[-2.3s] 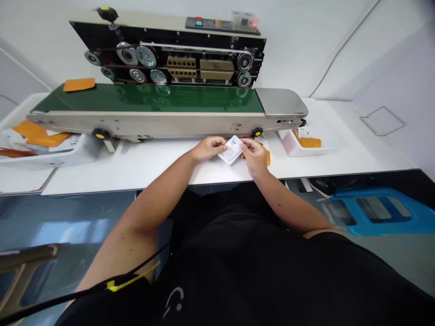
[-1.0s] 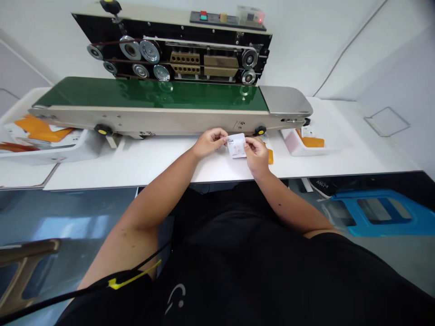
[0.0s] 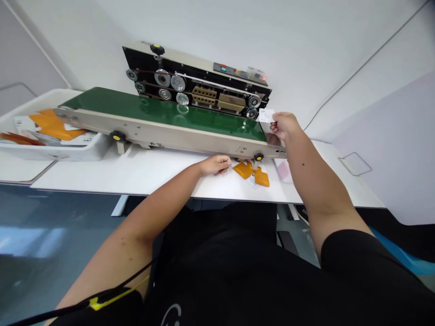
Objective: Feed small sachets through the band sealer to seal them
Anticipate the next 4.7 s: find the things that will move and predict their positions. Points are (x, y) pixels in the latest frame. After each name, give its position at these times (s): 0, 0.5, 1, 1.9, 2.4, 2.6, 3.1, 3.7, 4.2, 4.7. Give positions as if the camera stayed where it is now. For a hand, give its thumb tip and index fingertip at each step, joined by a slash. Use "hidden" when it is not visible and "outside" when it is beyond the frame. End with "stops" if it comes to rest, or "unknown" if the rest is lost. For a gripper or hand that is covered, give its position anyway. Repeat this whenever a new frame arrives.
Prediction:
white printed sachet: (266, 115) (177, 104) (177, 104) (177, 104) (177, 104) (177, 104) (177, 104) (177, 104) hidden hidden
orange sachet: (262, 178) (262, 178) (261, 177) (276, 176) (232, 177) (233, 173) (230, 175) (230, 172) (227, 176) (228, 177)
left hand: (235, 164)/(228, 167) (234, 165)/(227, 168) (234, 165)/(228, 168) (234, 167)/(228, 168) (235, 172)/(230, 172) (235, 168)/(227, 169) (236, 170)/(230, 168) (235, 170)/(228, 168) (233, 173)/(226, 171) (235, 175)/(229, 172)
right hand: (268, 115)/(274, 116) (264, 103)/(266, 108) (255, 182)/(261, 168) (287, 171)/(281, 172) (236, 164)/(235, 168) (243, 165)/(241, 166) (235, 170)/(235, 173) (235, 169)/(236, 172) (233, 171)/(235, 176) (232, 175)/(236, 180)

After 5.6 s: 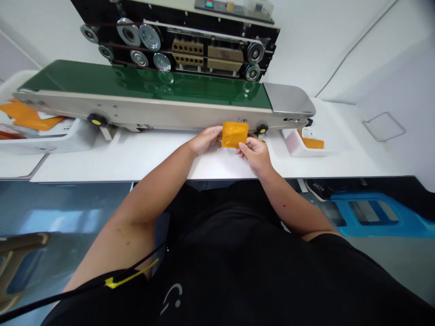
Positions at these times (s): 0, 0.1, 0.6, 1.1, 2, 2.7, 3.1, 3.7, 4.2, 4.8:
orange sachet: (235, 135) (242, 124) (274, 65) (264, 69) (225, 64) stops
white printed sachet: (257, 157) (257, 157) (257, 157) (257, 157) (257, 157) (253, 158) (238, 158) (231, 157) (233, 149) (233, 148)
left hand: (222, 128)/(230, 137) (220, 125)/(232, 138) (222, 130)/(228, 144) (223, 133)/(228, 147) (224, 133)/(228, 148) (225, 134)/(228, 148) (229, 143)/(231, 146) (231, 152)/(229, 150) (230, 148)/(225, 144) (229, 148)/(225, 144)
right hand: (239, 142)/(240, 147) (247, 132)/(247, 136) (276, 79)/(279, 73) (267, 81)/(276, 74) (258, 122)/(259, 120) (249, 158)/(250, 147) (234, 164)/(234, 153) (228, 162)/(229, 155) (238, 150)/(242, 138) (237, 150)/(238, 150)

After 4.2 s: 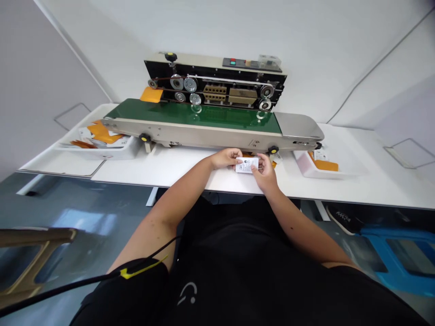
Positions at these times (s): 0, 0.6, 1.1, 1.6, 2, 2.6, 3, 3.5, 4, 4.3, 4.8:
left hand: (244, 164)/(240, 160) (244, 163)/(240, 160) (245, 166)/(240, 163) (246, 162)/(243, 160) (244, 162)/(247, 153) (243, 157)/(239, 160) (240, 158)/(240, 160) (245, 156)/(240, 160) stops
right hand: (251, 166)/(256, 156) (250, 166)/(251, 166) (255, 162)/(257, 163) (258, 160)/(258, 160) (252, 169)/(250, 164) (252, 166)/(251, 164) (251, 167)/(250, 165) (252, 167)/(251, 164) (253, 165)/(252, 163) (253, 165)/(254, 164) (258, 161)/(261, 161)

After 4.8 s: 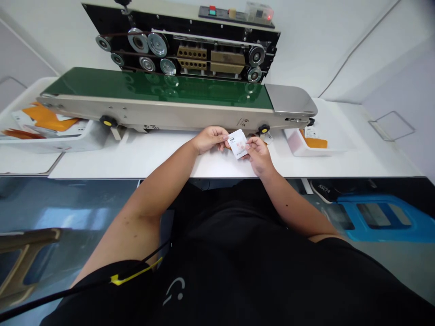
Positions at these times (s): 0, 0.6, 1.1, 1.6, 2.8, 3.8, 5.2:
white printed sachet: (238, 143) (231, 147) (272, 72) (244, 70) (244, 70) (244, 70) hidden
right hand: (247, 143)/(250, 143) (230, 151)/(229, 153) (275, 76)/(283, 72) (264, 66)/(271, 64) (246, 140)/(243, 142) (240, 141)/(242, 138) (244, 139)/(244, 138)

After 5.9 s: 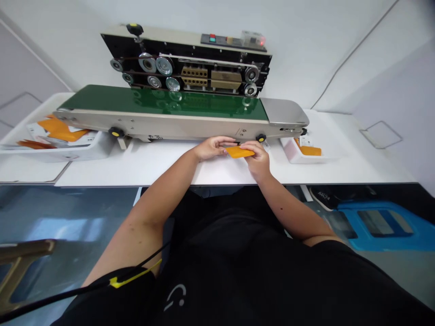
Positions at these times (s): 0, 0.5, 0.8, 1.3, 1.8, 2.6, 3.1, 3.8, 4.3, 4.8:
orange sachet: (240, 152) (269, 83) (255, 86) (227, 80) (227, 80) (227, 80) (227, 80) (227, 80) (227, 80) hidden
white printed sachet: hidden (262, 148) (262, 148) (262, 148) (260, 153) (257, 162) (232, 157) (233, 145) stops
left hand: (229, 152)/(235, 141) (229, 151)/(234, 146) (230, 151)/(233, 148) (230, 151)/(233, 149) (229, 149)/(231, 148) (231, 151)/(232, 150) (231, 159)/(234, 156) (231, 143)/(228, 145) stops
right hand: (241, 150)/(241, 148) (274, 90)/(276, 89) (262, 94)/(264, 90) (286, 95)/(285, 100) unknown

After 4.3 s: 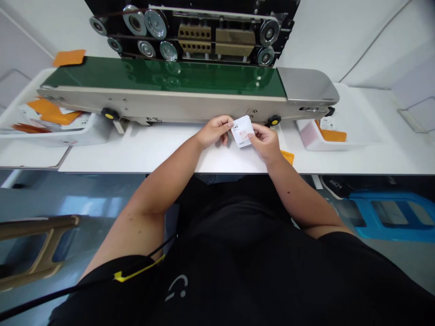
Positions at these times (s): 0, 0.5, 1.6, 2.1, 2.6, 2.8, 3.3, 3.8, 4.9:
white printed sachet: (243, 131) (244, 129) hidden (191, 31) stops
orange sachet: (288, 158) (288, 158) (288, 158) (288, 158) (274, 164) (270, 160) (262, 150) (252, 139) (247, 138)
left hand: (237, 122)/(232, 129) (235, 123)/(231, 131) (236, 132)/(232, 136) (235, 132)/(231, 137) (235, 132)/(232, 139) (236, 133)/(232, 139) (237, 135)/(232, 140) (238, 142)/(235, 139) (238, 129)/(232, 132)

